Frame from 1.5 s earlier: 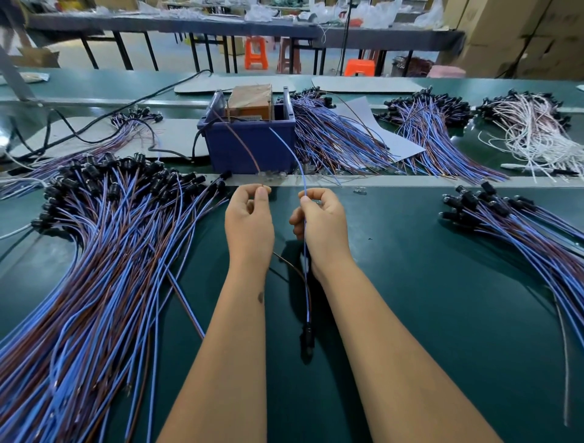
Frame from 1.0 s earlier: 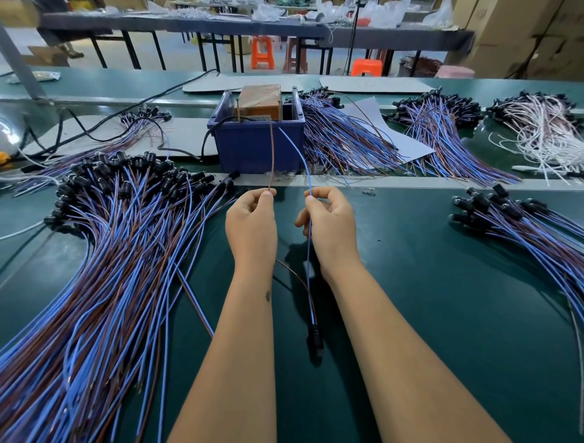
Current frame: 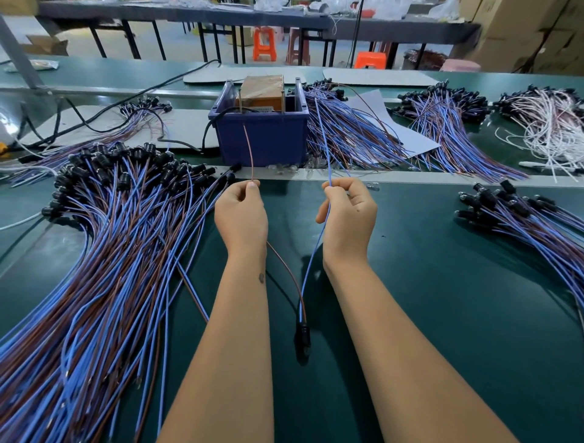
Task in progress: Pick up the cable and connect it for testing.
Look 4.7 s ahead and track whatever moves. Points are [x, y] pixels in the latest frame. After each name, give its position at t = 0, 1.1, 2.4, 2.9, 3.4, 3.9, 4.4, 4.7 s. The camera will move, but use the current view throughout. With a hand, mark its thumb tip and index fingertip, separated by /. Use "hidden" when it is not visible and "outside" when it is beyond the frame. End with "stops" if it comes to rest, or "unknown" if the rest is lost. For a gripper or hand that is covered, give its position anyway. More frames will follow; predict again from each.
blue and brown cable with black lamp socket: [319, 237] [307, 235] [305, 239] [291, 231] [287, 182] [413, 229] outside hidden
left hand: [248, 186]/[262, 182] [247, 179]/[259, 175] [243, 180]/[255, 177] [275, 177]/[281, 178] [252, 177]/[255, 179] [384, 246]/[410, 251] [530, 332]/[582, 334] [438, 240]/[459, 232]
right hand: [330, 190]/[326, 192] [307, 191]/[303, 193] [304, 192]/[297, 191] [293, 192]/[280, 189] [317, 175]/[304, 172] [420, 168]/[406, 184] [546, 204]/[546, 213] [459, 188]/[477, 155]

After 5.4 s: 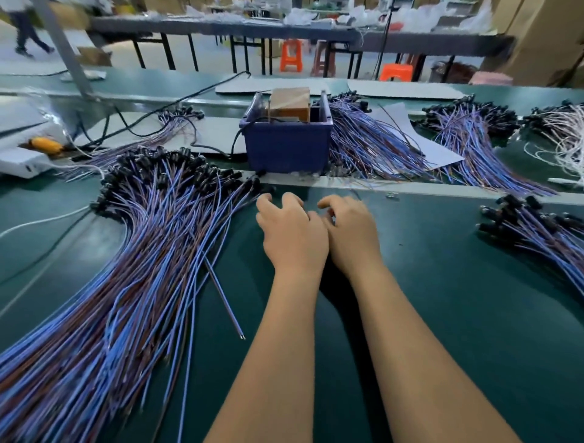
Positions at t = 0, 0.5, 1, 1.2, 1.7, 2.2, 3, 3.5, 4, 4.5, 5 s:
blue and brown cable with black lamp socket: hidden hidden hidden hidden hidden [267, 196] [288, 204] [287, 196] [284, 197] [301, 188] [337, 197]
blue and brown cable with black lamp socket: hidden hidden [219, 322] [227, 262] [341, 259] [342, 202] [387, 238] [391, 238] [426, 267] stops
left hand: [303, 213]/[298, 205] [229, 196]/[231, 206] [213, 173]/[225, 175] [208, 187]/[223, 181] [251, 195]/[265, 187] [261, 205]/[254, 193] [278, 210]/[284, 212] [268, 193]/[274, 193] [277, 184]/[293, 172] [311, 182]/[314, 176] [319, 215]/[329, 205]
right hand: [327, 212]/[319, 203] [244, 256]/[240, 249] [205, 278]/[212, 271] [225, 262]/[233, 247] [287, 229]/[281, 216] [369, 210]/[361, 205] [322, 222]/[315, 200] [316, 213]/[311, 199] [300, 196]/[291, 222] [335, 177]/[270, 198] [349, 180]/[326, 182]

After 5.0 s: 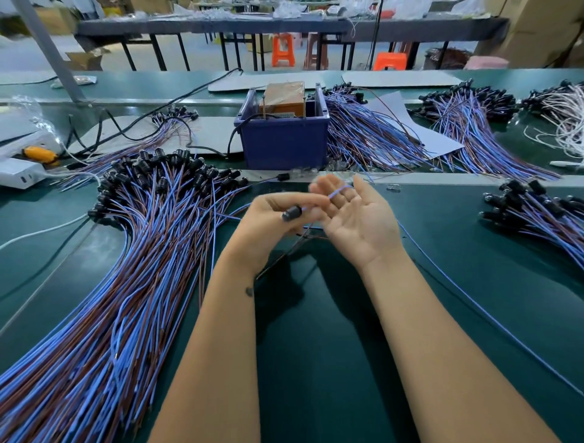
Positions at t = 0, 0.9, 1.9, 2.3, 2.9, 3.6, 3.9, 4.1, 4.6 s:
blue and brown cable with black lamp socket: [338, 192] [311, 250] [301, 237] [322, 243] [321, 236] [323, 232] stops
left hand: [321, 211]/[330, 200] [295, 191]/[316, 208] [262, 178]/[283, 178] [257, 199]/[269, 194] [263, 191]/[275, 183] [261, 189]/[270, 183] [259, 190]/[268, 183] stops
right hand: [350, 174]/[326, 177] [287, 216]/[286, 233] [299, 197]/[289, 193] [328, 187]/[310, 187] [331, 180]/[315, 175] [335, 178]/[320, 170] [339, 179]/[326, 172] stops

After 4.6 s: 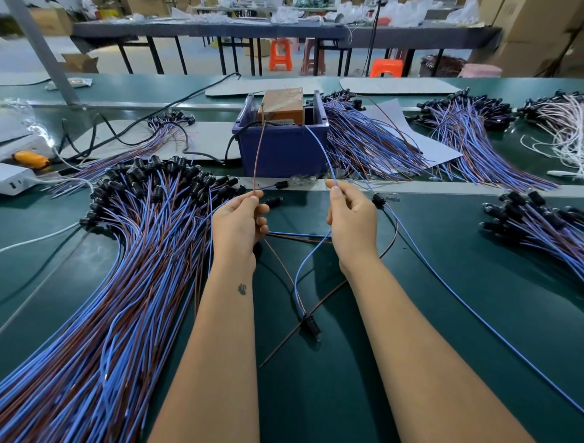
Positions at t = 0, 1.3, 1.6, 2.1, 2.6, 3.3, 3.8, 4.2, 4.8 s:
blue and brown cable with black lamp socket: [324, 239] [298, 256] [295, 254] [275, 195] [335, 210] outside hidden hidden hidden
blue and brown cable with black lamp socket: [436, 273] [436, 273] [436, 273] [436, 273] [436, 273] [436, 273] [355, 278] [332, 247] [325, 185]
left hand: [254, 201]/[263, 195] [284, 196]/[296, 189] [286, 193]/[286, 210] [246, 188]/[249, 196] [298, 193]/[288, 188] [552, 346]/outside [384, 252]/[385, 256] [281, 196]/[293, 193] [331, 207]/[331, 222]
right hand: [338, 188]/[325, 179] [307, 193]/[294, 179] [291, 203]/[284, 185] [283, 190]/[271, 177] [385, 176]/[372, 194] outside/[580, 204] [412, 239]/[369, 212] [344, 230]/[333, 205] [360, 196]/[364, 207]

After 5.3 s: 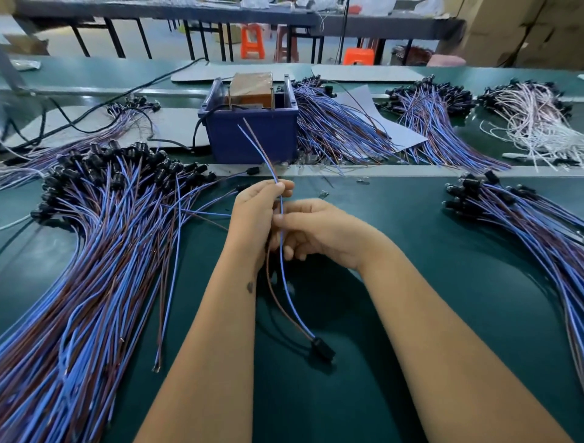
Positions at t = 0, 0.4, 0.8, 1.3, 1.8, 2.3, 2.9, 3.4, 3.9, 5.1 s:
blue and brown cable with black lamp socket: [280, 228] [263, 227] [273, 234] [272, 246] [285, 232] [286, 226] stops
left hand: [279, 186]/[293, 188] [260, 181]/[273, 184] [269, 189]/[279, 189] [262, 183]/[276, 182] [244, 190]/[263, 177] [227, 183]/[236, 165] [223, 181]/[232, 166] [218, 181]/[227, 165] [216, 184]/[225, 169] [275, 175]/[291, 174]
right hand: [271, 220]/[270, 232] [256, 198]/[249, 201] [274, 197]/[269, 198] [289, 198]/[285, 192] [294, 182]/[287, 169] [299, 187]/[291, 167] [299, 188]/[290, 165] [301, 187]/[292, 168] [302, 189]/[292, 170] [288, 186]/[289, 175]

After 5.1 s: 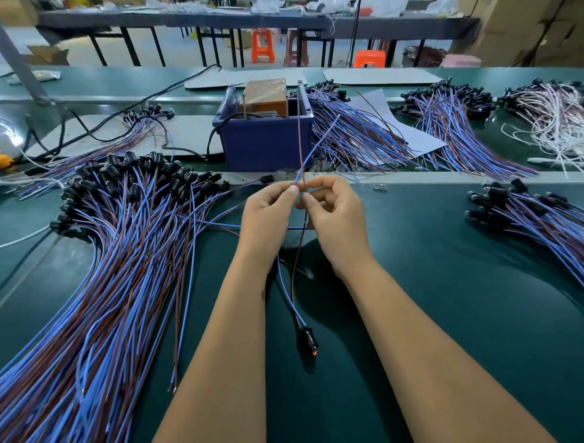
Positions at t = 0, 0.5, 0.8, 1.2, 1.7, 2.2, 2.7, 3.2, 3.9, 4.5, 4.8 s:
blue and brown cable with black lamp socket: [300, 237] [273, 236] [271, 205] [321, 192] [517, 265] outside hidden hidden hidden hidden hidden
blue and brown cable with black lamp socket: [235, 186] [235, 186] [235, 186] [235, 186] [235, 186] [235, 186] [235, 186] [234, 194] [247, 167] [297, 206] [299, 232]
left hand: [291, 186]/[308, 185] [275, 178]/[288, 186] [256, 176]/[253, 180] [301, 197]/[292, 198] [497, 298]/[517, 295] [521, 317]/[562, 310] [318, 223]/[339, 213] [247, 219]/[233, 211] [237, 174]/[252, 170] [255, 157]/[291, 179] [232, 167]/[255, 191]
right hand: [304, 197]/[305, 185] [291, 212]/[283, 178] [267, 216]/[264, 192] [371, 170]/[352, 182] [481, 177]/[478, 195] [549, 210]/[558, 203] [328, 206]/[331, 185] [282, 225]/[277, 222] [284, 218]/[271, 189] [290, 192]/[275, 201] [317, 184]/[311, 164]

